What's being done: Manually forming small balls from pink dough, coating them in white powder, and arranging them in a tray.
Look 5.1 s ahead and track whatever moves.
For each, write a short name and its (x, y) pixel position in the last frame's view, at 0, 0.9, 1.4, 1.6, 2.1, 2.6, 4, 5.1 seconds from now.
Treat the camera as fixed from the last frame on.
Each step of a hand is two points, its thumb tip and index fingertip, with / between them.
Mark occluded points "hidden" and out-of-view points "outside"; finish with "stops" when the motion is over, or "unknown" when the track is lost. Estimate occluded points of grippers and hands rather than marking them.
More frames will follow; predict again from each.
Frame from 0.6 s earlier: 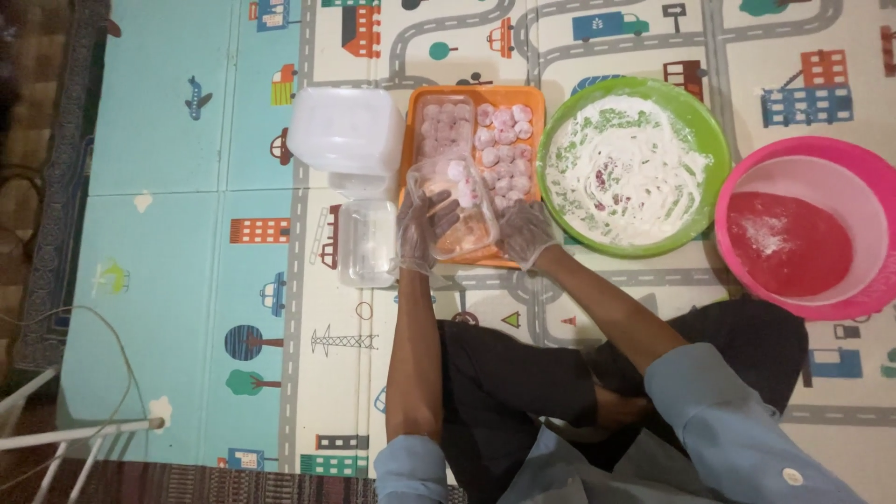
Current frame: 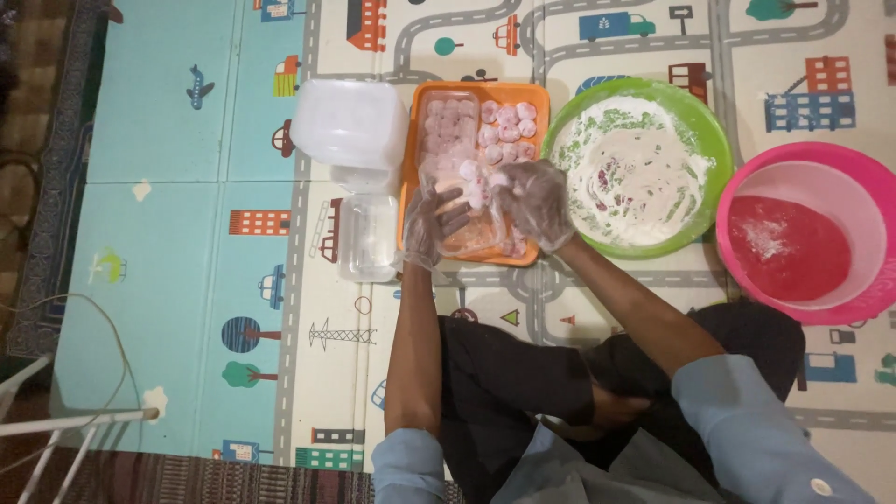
powdered pink dough ball: (498, 181) (480, 215) (480, 217) (481, 216) (483, 216) (486, 221) hidden (477, 214)
powdered pink dough ball: hidden hidden hidden (517, 228) (505, 198) (484, 192) (458, 177) (440, 170)
right hand: (489, 190)/(497, 177) (511, 248)/(513, 247) (510, 255)/(521, 251) (515, 236)/(522, 235) (500, 204)/(500, 185) (485, 196)/(484, 182) (481, 216)/(483, 204) (511, 198)/(518, 202)

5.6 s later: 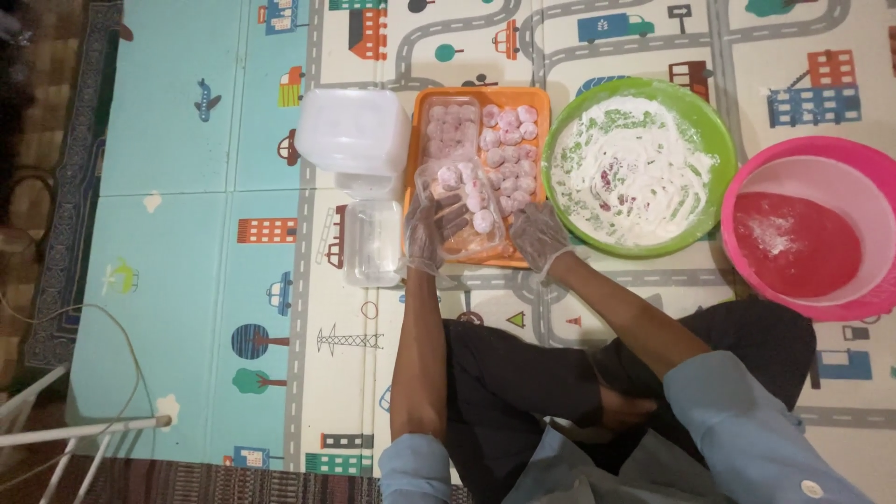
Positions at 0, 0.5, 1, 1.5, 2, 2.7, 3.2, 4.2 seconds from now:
powdered pink dough ball: hidden (514, 181) (487, 189) (460, 196) stops
powdered pink dough ball: hidden hidden hidden hidden hidden (486, 195) (463, 215) (470, 213)
left hand: (429, 190)/(428, 182) (436, 191)/(437, 181) (448, 194)/(444, 183) (451, 204)/(436, 186) (446, 216)/(431, 199) (451, 207)/(436, 190) (450, 208)/(432, 187) (459, 223)/(449, 204)
right hand: (518, 215)/(519, 225) (513, 196)/(515, 182) (466, 211)/(474, 209) (515, 192)/(529, 194) (524, 221)/(534, 223) (488, 203)/(492, 193) (472, 218)/(478, 214) (495, 222)/(506, 217)

